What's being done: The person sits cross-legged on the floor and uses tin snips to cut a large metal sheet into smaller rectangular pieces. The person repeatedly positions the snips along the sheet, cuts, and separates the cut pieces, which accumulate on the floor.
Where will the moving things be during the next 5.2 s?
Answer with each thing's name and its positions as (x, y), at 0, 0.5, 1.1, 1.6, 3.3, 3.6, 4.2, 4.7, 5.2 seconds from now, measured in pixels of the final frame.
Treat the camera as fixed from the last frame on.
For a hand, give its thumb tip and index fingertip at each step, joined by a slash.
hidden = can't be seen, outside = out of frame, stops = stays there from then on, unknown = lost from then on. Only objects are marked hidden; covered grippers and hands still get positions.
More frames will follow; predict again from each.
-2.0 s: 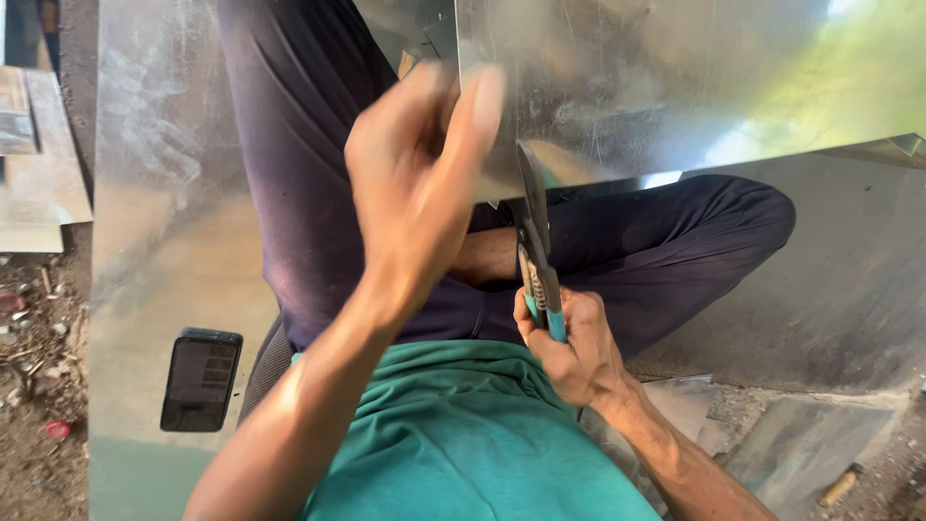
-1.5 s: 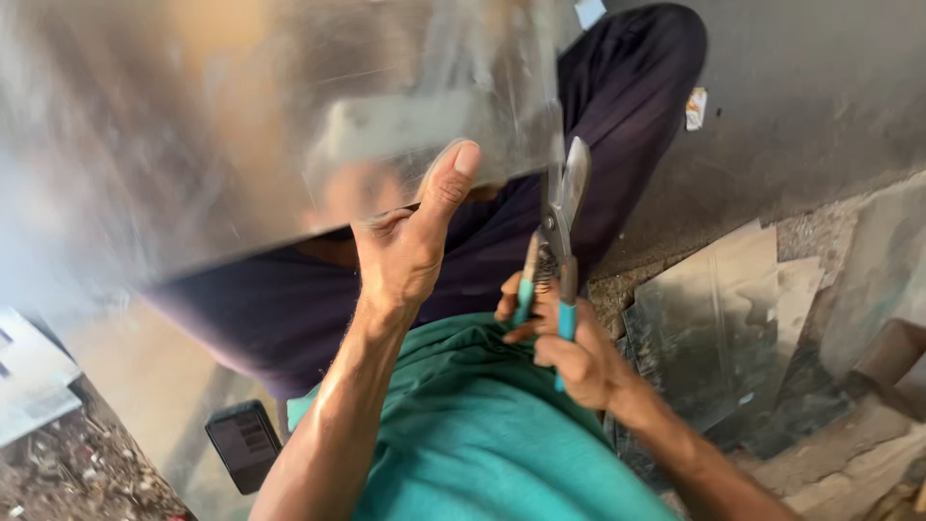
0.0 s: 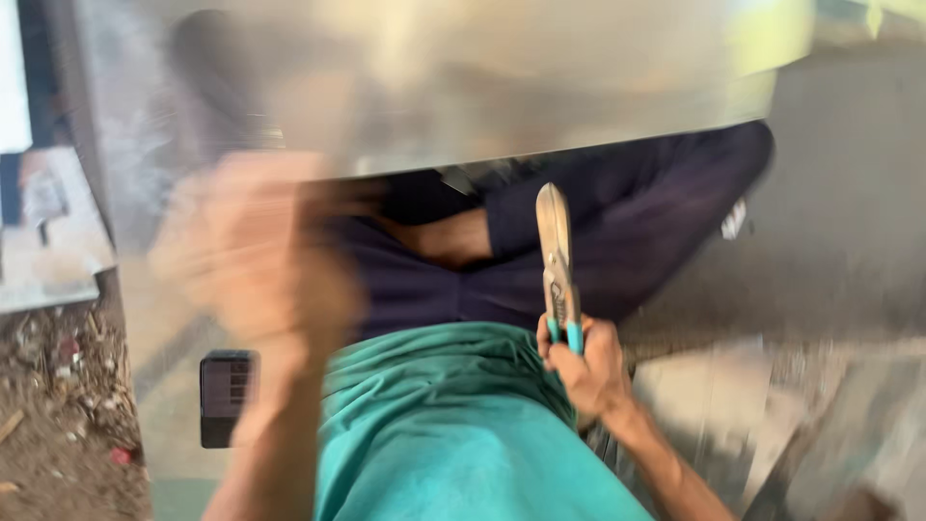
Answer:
tin snips with teal handles: (558, 272) (506, 239) (510, 236) (580, 282) (540, 260) (475, 259) (459, 229) (462, 231) (566, 262)
large shiny metal sheet: (477, 80) (589, 60) (582, 75) (457, 80) (563, 29) (517, 36) (491, 45) (518, 49) (390, 82)
left hand: (411, 138)/(414, 120) (437, 163)/(438, 148) (429, 32)/(426, 84) (575, 184)/(521, 118) (401, 123)/(417, 124) (354, 168)/(361, 160) (362, 173)/(365, 164) (318, 29)/(324, 123) (523, 138)/(529, 163)
right hand: (554, 351)/(539, 348) (512, 332)/(478, 281) (526, 306)/(517, 309) (551, 360)/(535, 303) (539, 339)/(525, 333) (493, 360)/(448, 307) (484, 315)/(462, 295) (486, 312)/(487, 317) (552, 350)/(522, 297)

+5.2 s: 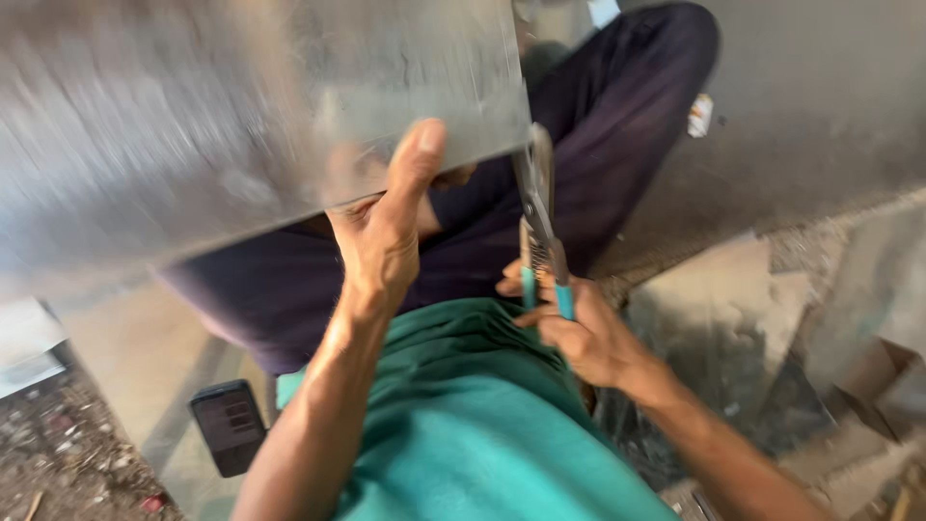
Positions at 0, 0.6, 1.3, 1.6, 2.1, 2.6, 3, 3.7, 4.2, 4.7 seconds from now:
tin snips with teal handles: (540, 232) (519, 205) (535, 212) (538, 218) (402, 236) (394, 220) (422, 223) (565, 232) (573, 224) (543, 237)
large shiny metal sheet: (253, 116) (271, 131) (194, 92) (62, 182) (303, 35) (250, 39) (360, 30) (410, 27) (437, 29) outside
left hand: (426, 131)/(453, 149) (469, 144)/(446, 122) (452, 165)/(430, 132) outside/(16, 226) (247, 208)/(258, 192) (239, 200)/(247, 188) (161, 44)/(217, 114) (572, 142)/(564, 124) (573, 150)/(560, 131) (452, 101)/(456, 96)
right hand: (544, 331)/(503, 280) (534, 300)/(511, 279) (557, 274)/(550, 261) (552, 300)/(537, 303) (442, 346)/(396, 298) (428, 314)/(415, 310) (467, 296)/(469, 302) (540, 323)/(517, 262) (549, 304)/(532, 275) (548, 302)/(547, 294)

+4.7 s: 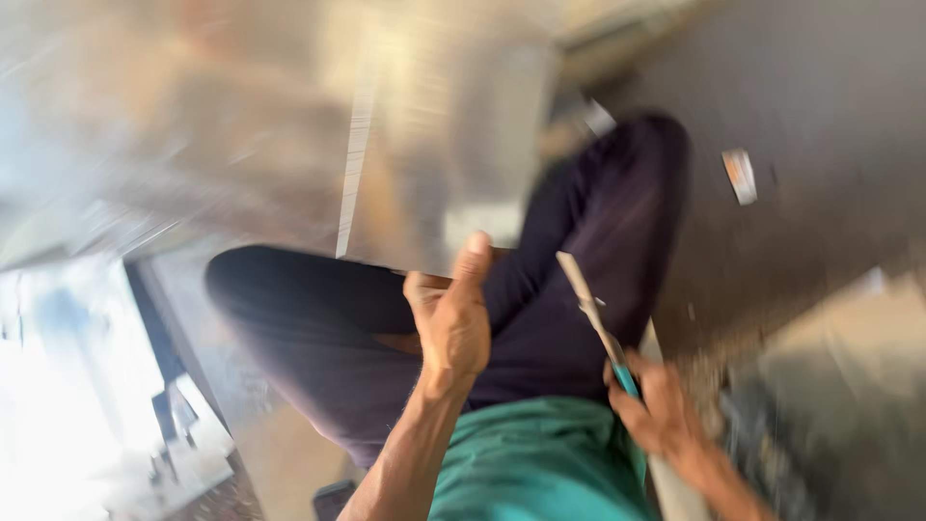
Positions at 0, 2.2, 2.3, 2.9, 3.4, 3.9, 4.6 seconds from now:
tin snips with teal handles: (598, 321) (517, 304) (523, 309) (431, 335) (420, 314) (459, 314) (534, 285)
large shiny metal sheet: (289, 127) outside outside hidden hidden hidden hidden
large shiny metal sheet: hidden hidden hidden (334, 180) (320, 197) (344, 197) (324, 239)
right hand: (613, 384)/(612, 376) (548, 382)/(531, 369) (549, 383)/(534, 375) (472, 419)/(439, 383) (453, 384)/(441, 377) (506, 371)/(491, 363) (541, 370)/(525, 348)

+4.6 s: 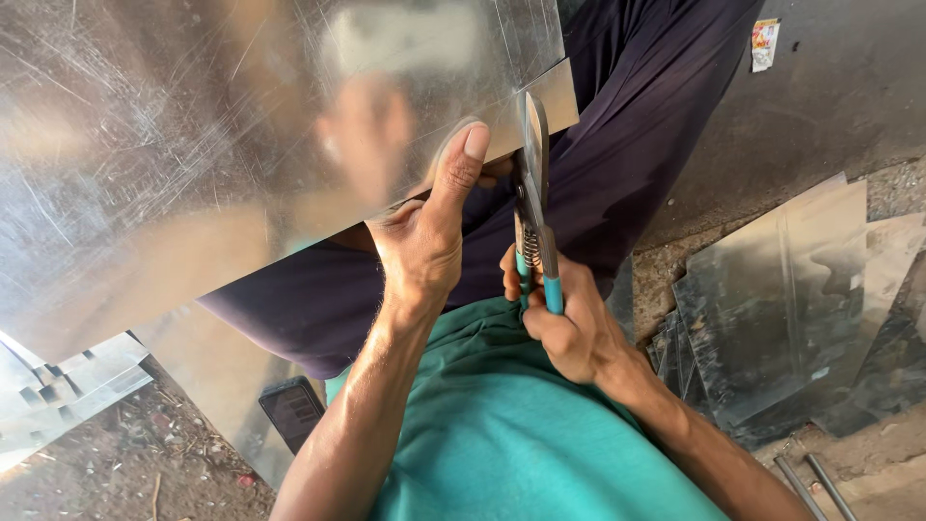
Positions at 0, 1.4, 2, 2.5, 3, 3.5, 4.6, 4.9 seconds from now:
tin snips with teal handles: (535, 214) (411, 248) (411, 232) (537, 240) (539, 196) (568, 188) (405, 218) (408, 203)
large shiny metal sheet: (253, 137) (352, 65) (316, 93) (225, 84) (287, 78) (244, 59) outside (310, 6)
left hand: (474, 152)/(404, 93) (268, 233)/(269, 215) (232, 206)/(238, 196) (380, 140)/(388, 166) (506, 122)/(485, 97) (512, 58)/(504, 56) (265, 201)/(272, 180) (260, 201)/(264, 180)
right hand: (537, 315)/(518, 287) (455, 356)/(412, 306) (439, 315)/(437, 316) (538, 337)/(505, 288) (529, 299)/(511, 249) (580, 263)/(580, 257) (448, 324)/(405, 275) (459, 305)/(426, 271)

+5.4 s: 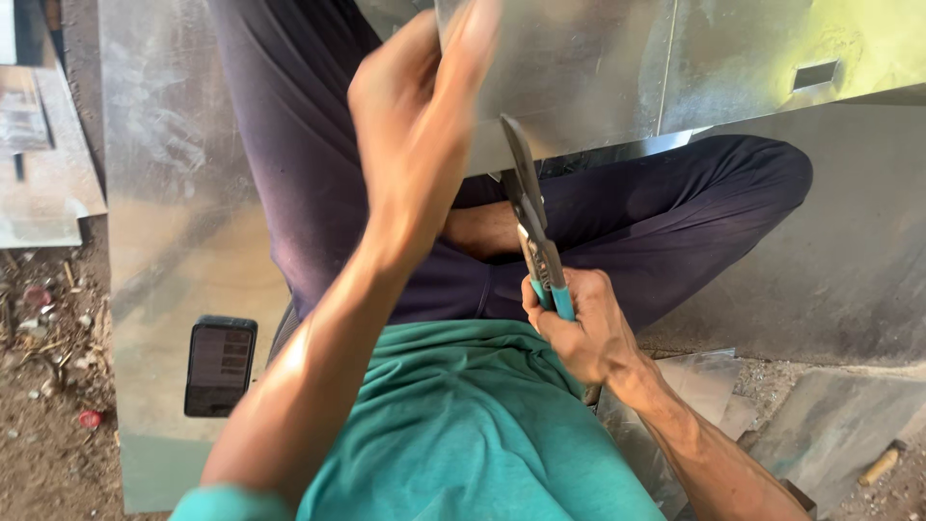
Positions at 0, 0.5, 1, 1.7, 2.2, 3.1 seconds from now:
tin snips with teal handles: (534, 224) (610, 253) (607, 239) (589, 249) (523, 248) (542, 242)
large shiny metal sheet: (680, 69) (477, 67) (525, 84) (422, 52) (629, 55) (661, 79)
left hand: (489, 10)/(470, 71) (582, 147)/(572, 137) (632, 166)/(618, 148) (430, 142)/(397, 119) (447, 168)/(448, 156) outside/(446, 83)
right hand: (545, 312)/(539, 314) (576, 344)/(554, 285) (583, 318)/(569, 301) (592, 316)/(586, 316) (534, 352)/(494, 302) (566, 332)/(546, 318)

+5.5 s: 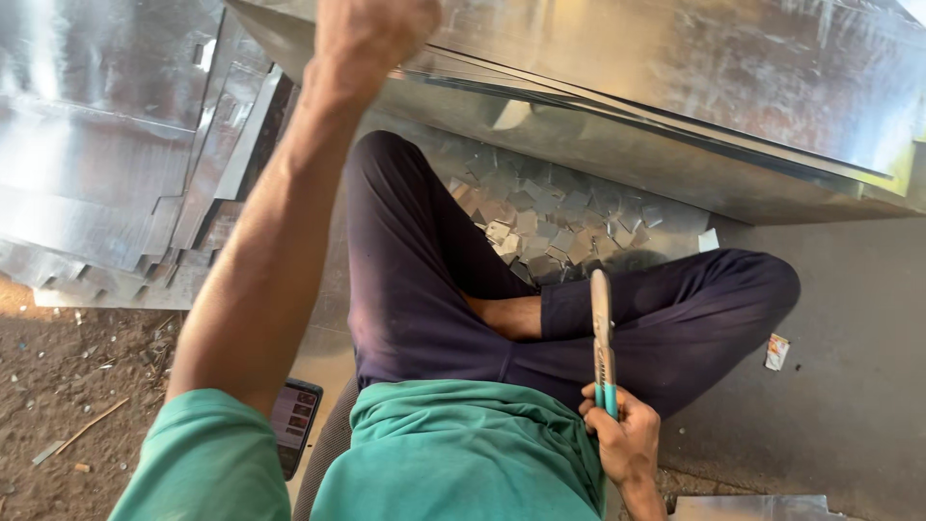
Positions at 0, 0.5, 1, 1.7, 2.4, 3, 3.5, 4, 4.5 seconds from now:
tin snips with teal handles: (603, 347) (580, 340) (572, 335) (585, 359) (542, 300) (560, 316) (599, 349) (610, 340) (629, 343)
large shiny metal sheet: (680, 65) hidden hidden (659, 152) (584, 154) (614, 171) (480, 187) (498, 190) (473, 166)
right hand: (594, 411)/(585, 393) (587, 404)/(575, 392) (578, 403)/(567, 392) (573, 409)/(563, 407) (542, 378)/(522, 340) (561, 381)/(555, 382) (575, 419)/(566, 368) (588, 406)/(578, 389) (637, 387)/(634, 383)

